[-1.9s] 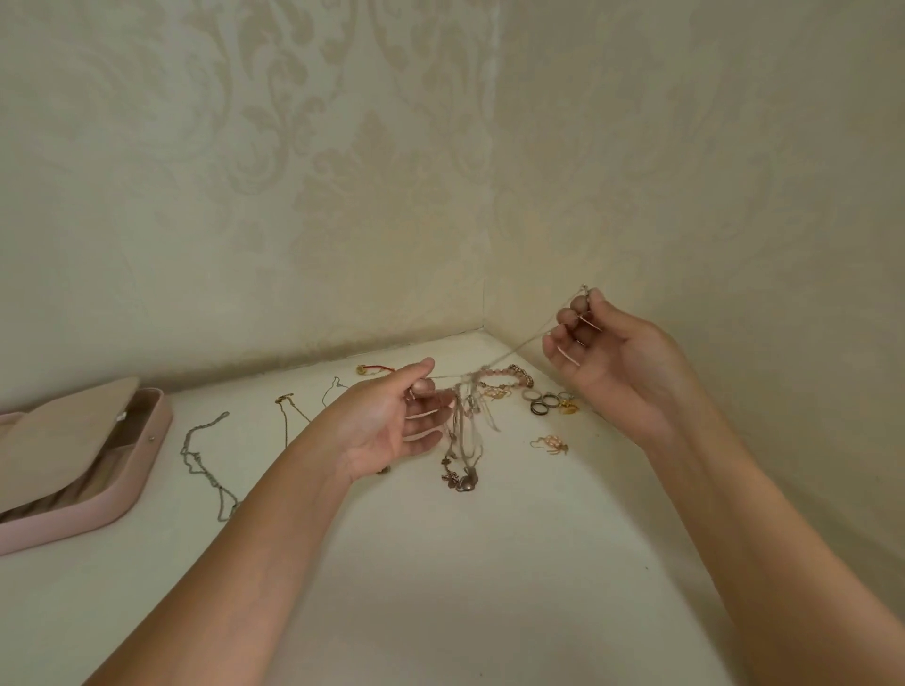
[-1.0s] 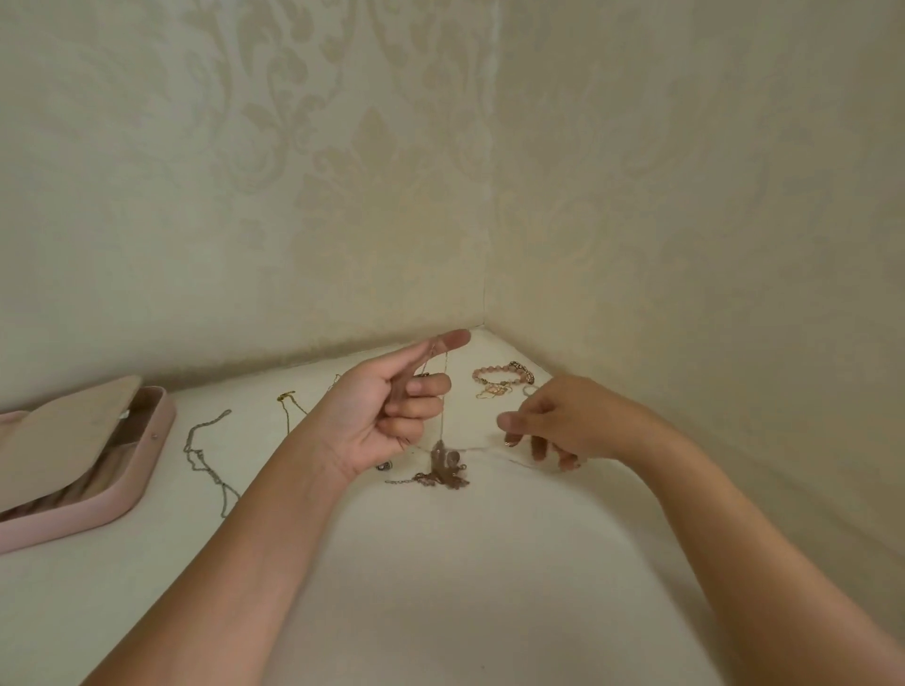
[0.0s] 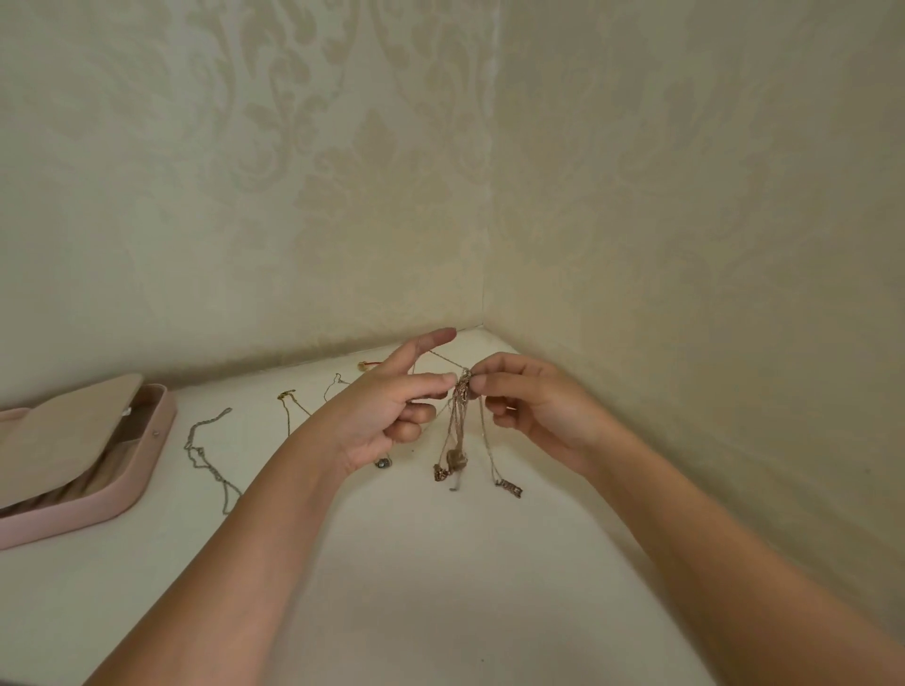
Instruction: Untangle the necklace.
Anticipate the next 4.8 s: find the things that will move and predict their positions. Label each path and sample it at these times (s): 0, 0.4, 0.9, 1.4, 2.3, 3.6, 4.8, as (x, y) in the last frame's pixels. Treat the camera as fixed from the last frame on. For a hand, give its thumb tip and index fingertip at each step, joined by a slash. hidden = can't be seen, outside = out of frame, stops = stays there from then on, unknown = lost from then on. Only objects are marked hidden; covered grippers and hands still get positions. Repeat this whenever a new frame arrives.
tangled bunch of necklaces: (461, 417) (465, 426) (465, 416) (457, 421) (481, 417) (482, 409) (530, 439)
left hand: (457, 381)/(466, 333) (471, 400)/(464, 325) (475, 389)/(478, 319) (456, 390)/(476, 329) (484, 372)/(481, 352) (429, 344)/(455, 314) (474, 396)/(464, 411)
right hand: (466, 388)/(467, 384) (463, 387)/(461, 389) (486, 355)/(479, 370) (475, 357)/(472, 374) (483, 340)/(481, 357) (489, 361)/(485, 369) (542, 300)/(531, 322)

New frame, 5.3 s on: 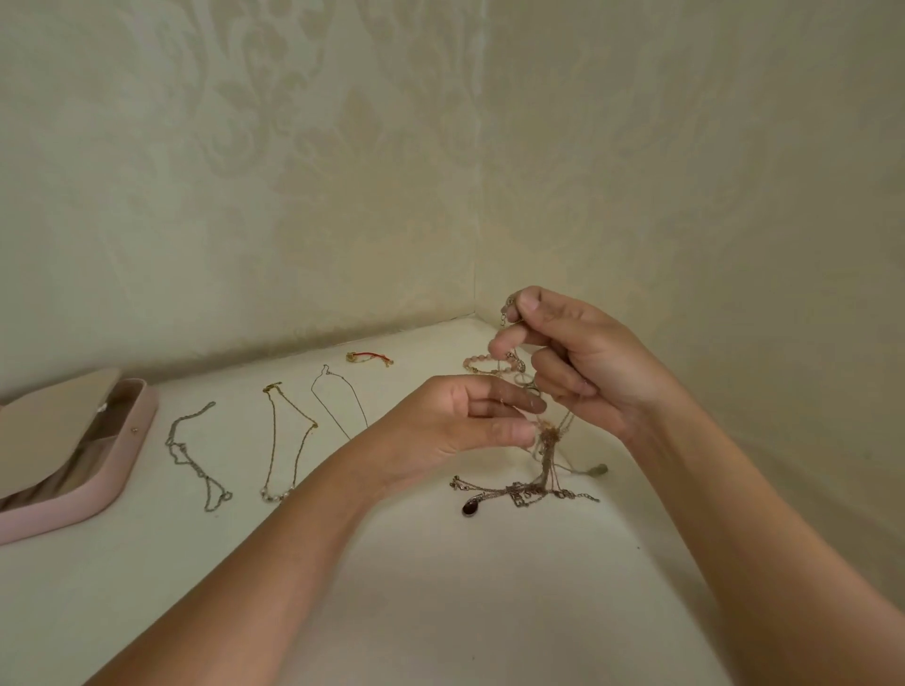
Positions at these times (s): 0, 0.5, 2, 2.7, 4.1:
tangled bunch of necklaces: (546, 455) (549, 466) (508, 421) (472, 424) (535, 421)
left hand: (538, 433)/(546, 408) (550, 461)/(546, 451) (481, 359)/(481, 380) (457, 341)/(457, 360) (437, 352)/(439, 397)
right hand: (522, 298)/(514, 323) (516, 295)/(514, 320) (497, 359)/(514, 401) (498, 342)/(501, 349) (509, 336)/(519, 362)

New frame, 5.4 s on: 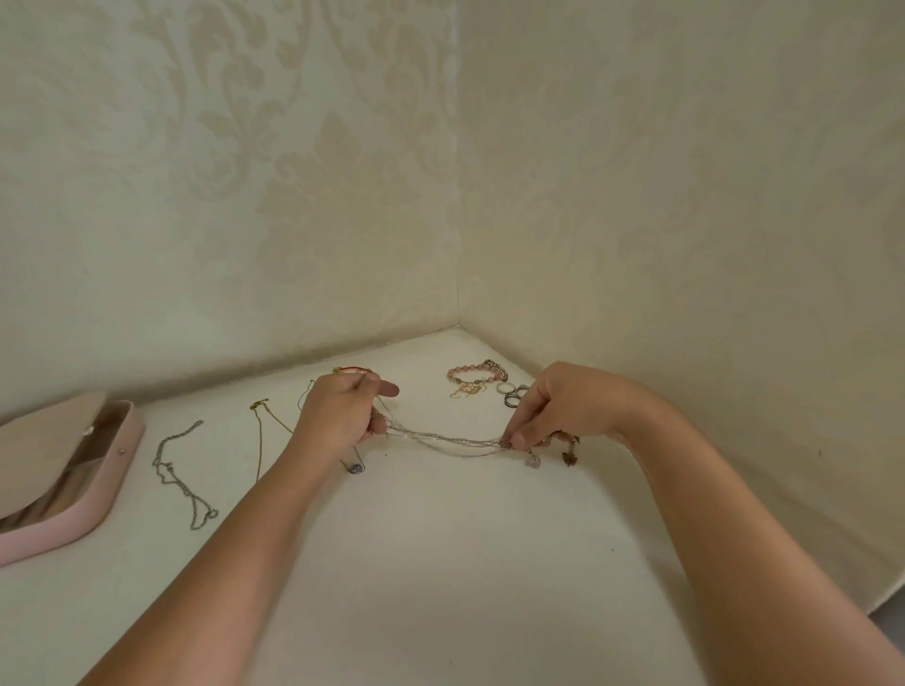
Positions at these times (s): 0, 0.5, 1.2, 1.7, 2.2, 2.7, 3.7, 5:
tangled bunch of necklaces: (495, 444) (483, 438) (459, 420) (448, 417) (439, 412) (438, 420) (424, 428) (445, 433)
left hand: (370, 372)/(396, 388) (469, 423)/(470, 414) (448, 389)/(439, 396) (448, 386)/(431, 396) (434, 371)/(423, 382) (444, 371)/(438, 391) (439, 364)/(446, 384) (451, 393)/(443, 390)
right hand: (510, 447)/(503, 442) (469, 417)/(471, 424) (476, 388)/(473, 398) (458, 374)/(455, 377) (461, 370)/(455, 371) (464, 364)/(458, 366) (443, 401)/(441, 400) (449, 397)/(454, 394)

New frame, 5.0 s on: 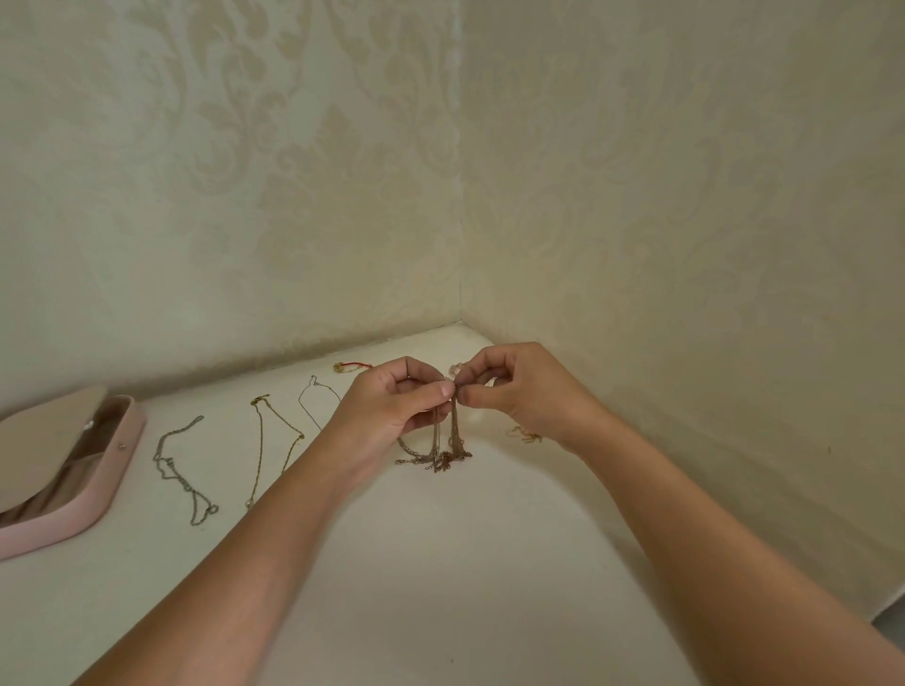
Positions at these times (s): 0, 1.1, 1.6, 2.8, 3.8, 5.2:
tangled bunch of necklaces: (447, 429) (444, 429) (447, 427) (425, 411) (421, 421) (425, 429)
left hand: (453, 389)/(445, 386) (439, 391)/(443, 399) (449, 383)/(447, 408) (419, 342)/(428, 362) (431, 354)/(444, 374) (441, 361)/(458, 385)
right hand: (452, 392)/(456, 390) (447, 387)/(448, 396) (459, 386)/(457, 391) (470, 376)/(449, 371) (444, 375)/(438, 383) (456, 367)/(435, 386)

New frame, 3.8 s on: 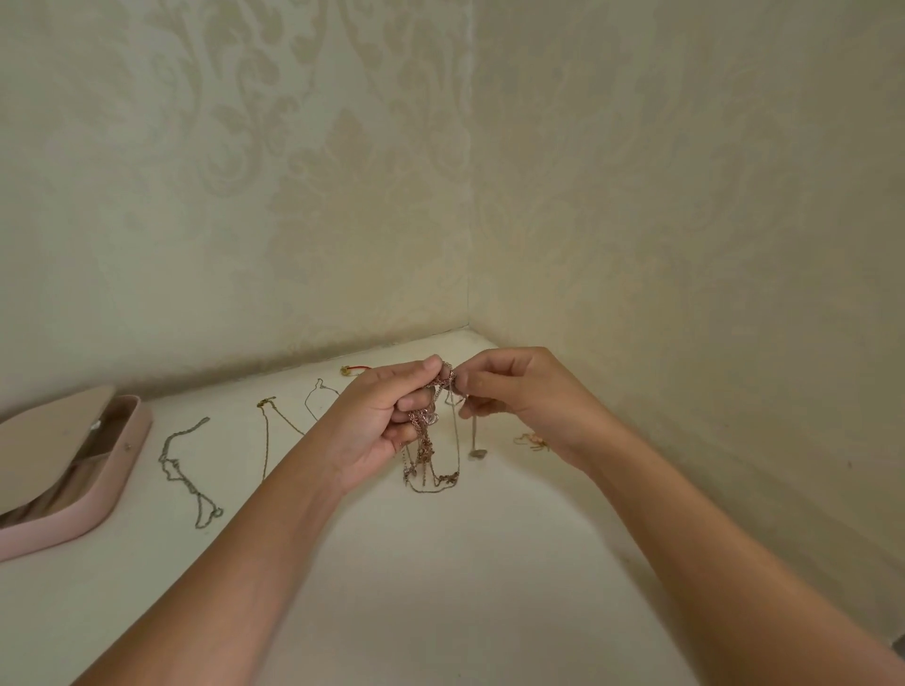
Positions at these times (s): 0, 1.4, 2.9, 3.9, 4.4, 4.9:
tangled bunch of necklaces: (430, 427) (433, 435) (420, 464) (383, 425) (390, 457) (376, 460)
left hand: (441, 360)/(453, 380) (451, 367)/(468, 391) (420, 407)/(405, 374) (208, 338)/(228, 308) (358, 325)/(394, 318) (360, 311)/(398, 335)
right hand: (454, 381)/(447, 390) (465, 373)/(443, 392) (529, 318)/(541, 382) (572, 421)/(603, 459) (466, 431)/(451, 411) (444, 363)/(429, 371)

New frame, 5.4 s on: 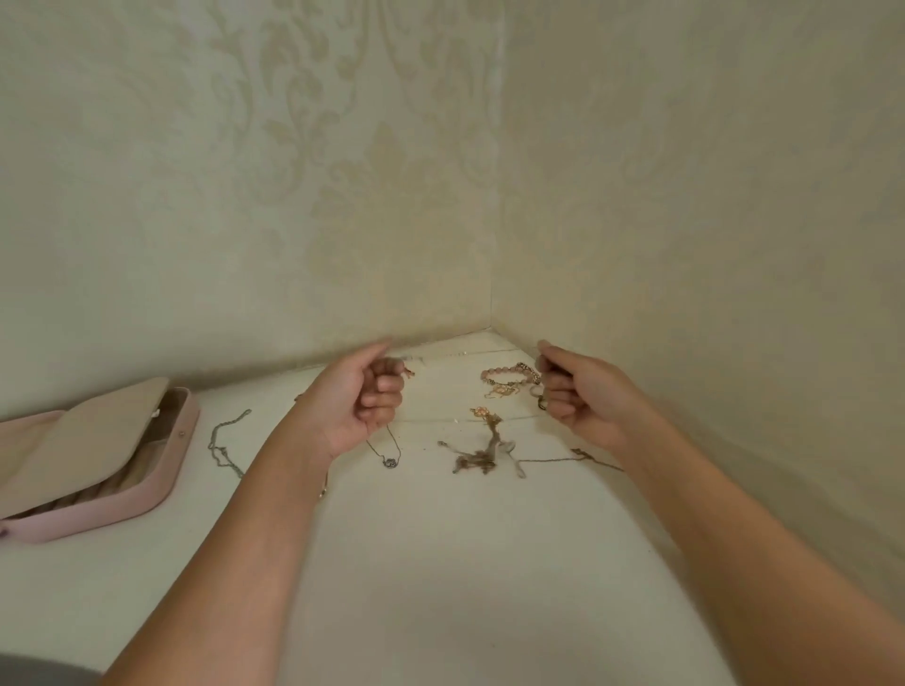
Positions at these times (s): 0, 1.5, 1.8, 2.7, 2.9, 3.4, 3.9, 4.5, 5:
tangled bunch of necklaces: (489, 444) (503, 465) (504, 455) (500, 453) (500, 453) (500, 452) (498, 439) (498, 435) (505, 435)
left hand: (397, 341)/(396, 370) (490, 473)/(487, 451) (496, 447)/(490, 447) (494, 448)/(472, 434) (485, 446)/(475, 432) (491, 448)/(475, 436) (484, 424)/(472, 420) (469, 404)/(462, 406) (504, 402)/(508, 408)
right hand: (535, 345)/(541, 368) (493, 456)/(495, 461) (489, 431)/(494, 438) (483, 434)/(484, 433) (483, 432)/(483, 430) (489, 394)/(489, 399) (516, 361)/(518, 370) (508, 388)/(497, 377) (482, 353)/(500, 387)

